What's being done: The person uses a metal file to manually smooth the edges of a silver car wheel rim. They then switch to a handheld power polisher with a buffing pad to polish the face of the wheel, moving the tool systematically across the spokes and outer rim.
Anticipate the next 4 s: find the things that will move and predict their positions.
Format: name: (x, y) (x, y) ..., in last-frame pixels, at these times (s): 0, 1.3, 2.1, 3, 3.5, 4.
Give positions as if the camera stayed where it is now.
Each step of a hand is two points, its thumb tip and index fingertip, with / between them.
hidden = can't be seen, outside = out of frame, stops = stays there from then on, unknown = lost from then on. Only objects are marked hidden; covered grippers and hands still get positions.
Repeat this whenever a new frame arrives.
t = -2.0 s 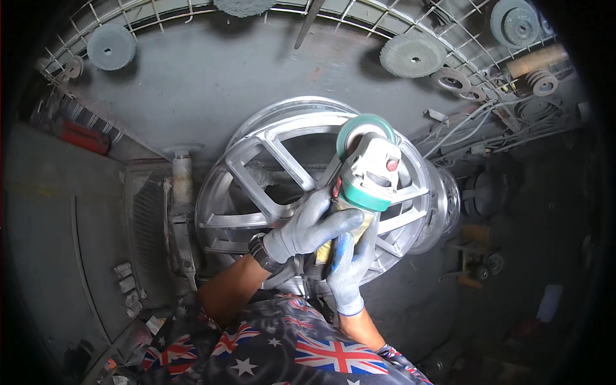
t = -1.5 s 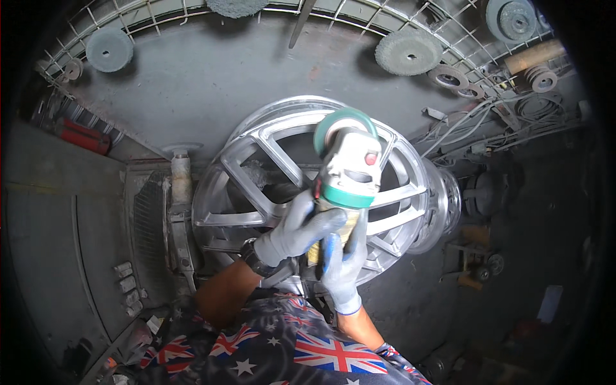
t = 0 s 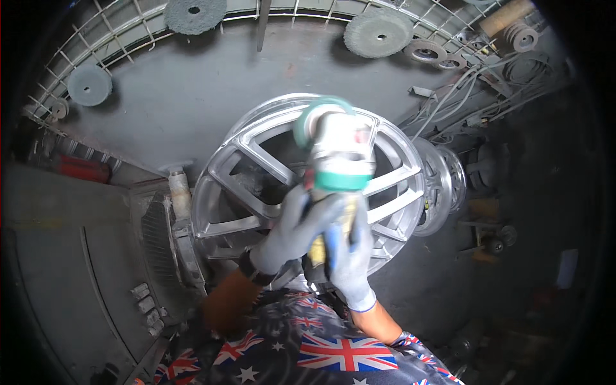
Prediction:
green and silver power polisher: (341, 179) (350, 188) (345, 190) (355, 184) (352, 185) (346, 187)
left hand: (333, 204)/(343, 183) (350, 210)/(355, 191) (345, 215)/(349, 192) (349, 209)/(351, 186) (351, 207)/(358, 188) (347, 209)/(351, 189)
right hand: (327, 229)/(349, 188) (335, 233)/(366, 195) (329, 238)/(359, 197) (334, 230)/(365, 191) (333, 229)/(364, 195) (333, 229)/(364, 196)

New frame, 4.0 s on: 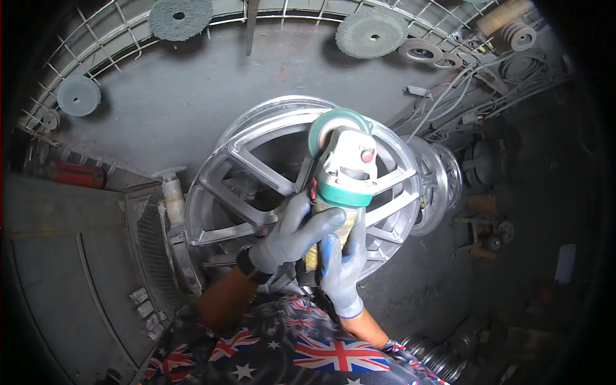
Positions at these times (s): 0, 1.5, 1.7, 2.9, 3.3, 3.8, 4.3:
green and silver power polisher: (342, 193) (348, 194) (339, 189) (353, 190) (291, 195) (298, 194) (360, 194)
left hand: (342, 216)/(347, 194) (343, 216)/(349, 196) (332, 213)/(341, 190) (349, 212)/(354, 197) (296, 215)/(306, 191) (306, 215)/(317, 196) (364, 212)/(363, 190)
right hand: (328, 235)/(359, 201) (326, 238)/(357, 202) (322, 236)/(354, 197) (335, 234)/(367, 194) (302, 245)/(329, 188) (306, 243)/(338, 187) (344, 232)/(376, 198)

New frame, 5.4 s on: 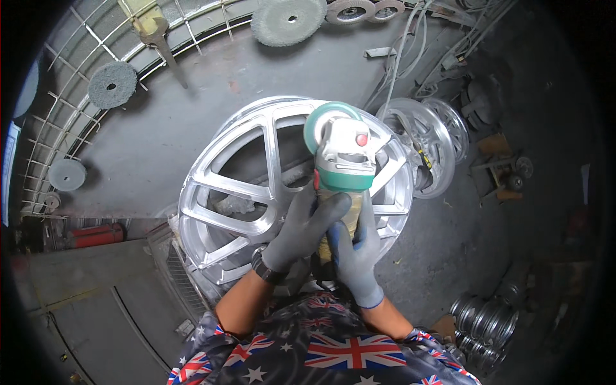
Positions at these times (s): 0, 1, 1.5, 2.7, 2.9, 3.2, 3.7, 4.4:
green and silver power polisher: (344, 179) (310, 180) (339, 174) (366, 174) (382, 193) (414, 246) (438, 277) (456, 234)
left hand: (342, 200)/(342, 178) (306, 210)/(309, 180) (327, 201)/(327, 181) (373, 191)/(376, 179) (382, 205)/(383, 190) (240, 118)/(239, 98) (289, 98)/(287, 89) (174, 195)/(173, 191)
right hand: (328, 225)/(354, 182) (306, 230)/(330, 177) (320, 224)/(342, 180) (359, 211)/(375, 176) (374, 227)/(385, 195) (394, 283)/(395, 248) (419, 302)/(420, 274) (441, 269)/(439, 234)

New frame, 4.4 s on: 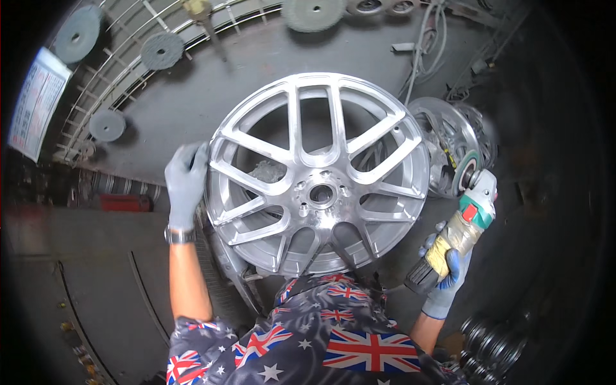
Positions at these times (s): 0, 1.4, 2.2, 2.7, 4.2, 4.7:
green and silver power polisher: (470, 218) (283, 147) (351, 128) (349, 132) (376, 151) (323, 140)
left hand: (202, 151)/(202, 149) (288, 163)/(305, 144) (360, 136)/(369, 132) (355, 146)/(361, 133) (374, 165)/(378, 150) (321, 155)/(327, 138)
right hand: (452, 252)/(454, 219) (293, 189)/(309, 128) (348, 164)/(366, 135) (345, 179)/(373, 129) (359, 185)/(391, 150) (332, 183)/(362, 130)

